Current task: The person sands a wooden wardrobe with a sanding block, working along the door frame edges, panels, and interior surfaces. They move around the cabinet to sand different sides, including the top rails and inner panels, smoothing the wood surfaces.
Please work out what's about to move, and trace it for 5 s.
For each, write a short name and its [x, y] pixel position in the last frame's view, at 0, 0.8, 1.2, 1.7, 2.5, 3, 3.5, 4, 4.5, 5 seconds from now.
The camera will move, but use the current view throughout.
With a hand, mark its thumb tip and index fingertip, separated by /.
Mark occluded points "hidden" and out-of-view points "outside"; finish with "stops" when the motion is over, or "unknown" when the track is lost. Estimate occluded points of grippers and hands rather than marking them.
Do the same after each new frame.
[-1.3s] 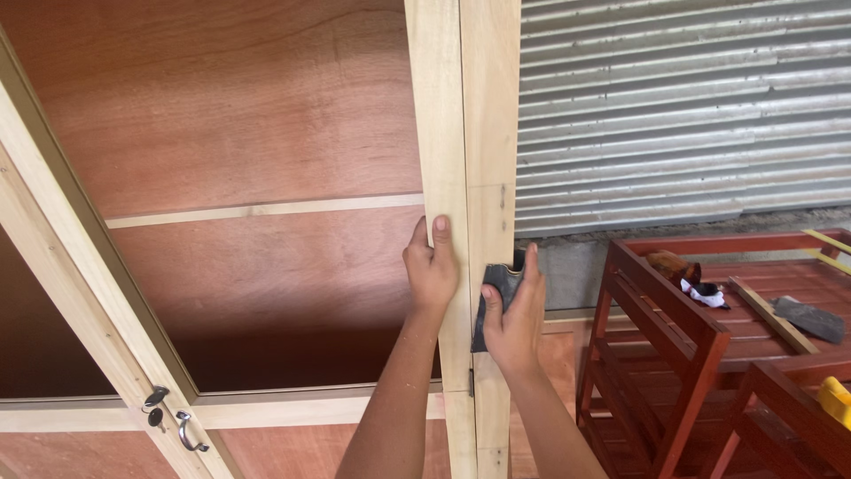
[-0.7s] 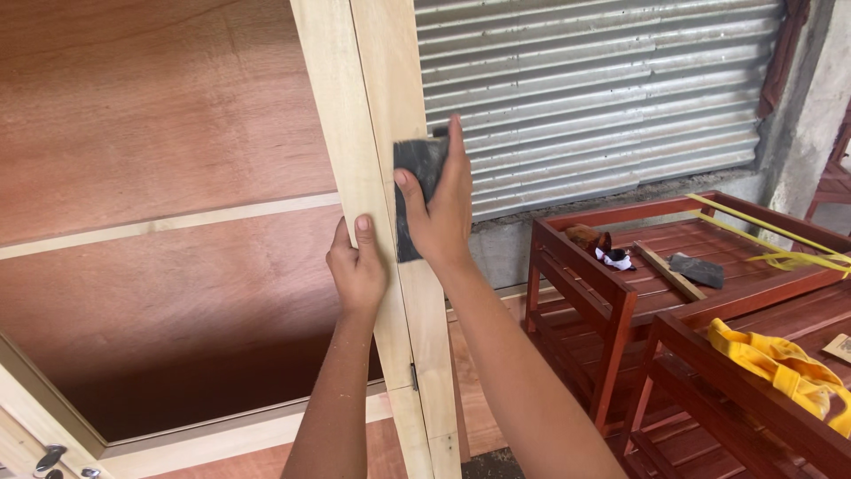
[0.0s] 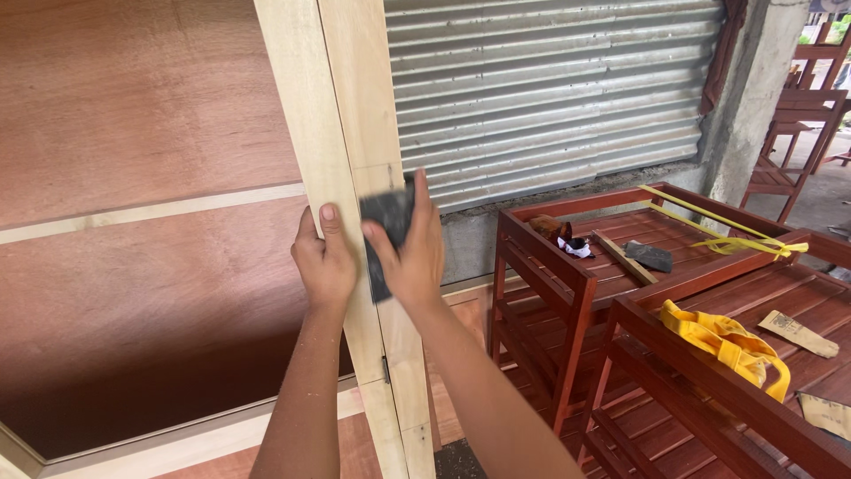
dark gray folded sandpaper: [390, 239] [392, 258] [368, 119] [398, 256] [451, 168] [457, 212] [475, 164] [458, 180] [478, 178] [465, 208]
left hand: [327, 202]/[337, 200] [326, 203]/[338, 202] [332, 198]/[345, 210] [340, 198]/[350, 207] [374, 206]/[395, 208] [392, 197]/[439, 220] [403, 212]/[452, 223] [406, 203]/[449, 226] [407, 208]/[456, 217] [399, 204]/[452, 199]
right hand: [361, 224]/[427, 170] [364, 252]/[428, 200] [335, 115]/[409, 51] [370, 242]/[432, 192] [429, 142]/[506, 102] [453, 182]/[505, 153] [450, 175]/[504, 121] [424, 196]/[476, 140] [450, 200]/[504, 149] [431, 229]/[487, 180]

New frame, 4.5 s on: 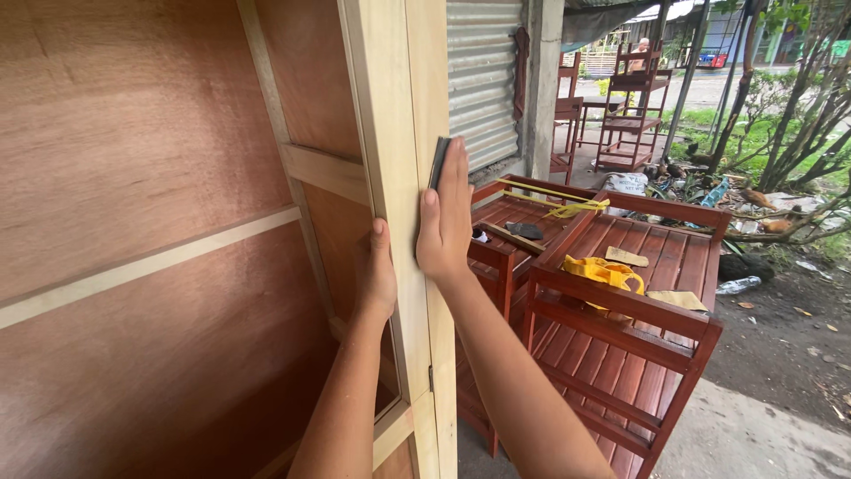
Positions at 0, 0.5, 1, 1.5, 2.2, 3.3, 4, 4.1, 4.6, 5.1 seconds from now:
dark gray folded sandpaper: [444, 184] [437, 210] [437, 214] [437, 193] [436, 263] [386, 197] [386, 246] [395, 250] [439, 286] [305, 475]
left hand: [375, 222]/[405, 223] [362, 221]/[395, 210] [365, 221]/[396, 213] [366, 216]/[400, 209] [363, 215]/[403, 214] [263, 244]/[307, 251] [314, 266]/[320, 260] [325, 265]/[330, 260] [222, 416]/[229, 411] [200, 478]/[205, 468]
right hand: [429, 205]/[455, 159] [416, 233]/[445, 185] [410, 237]/[433, 184] [416, 223]/[433, 170] [401, 286]/[420, 231] [334, 231]/[340, 174] [340, 280]/[344, 230] [355, 280]/[365, 235] [403, 322]/[446, 286] outside/[259, 468]

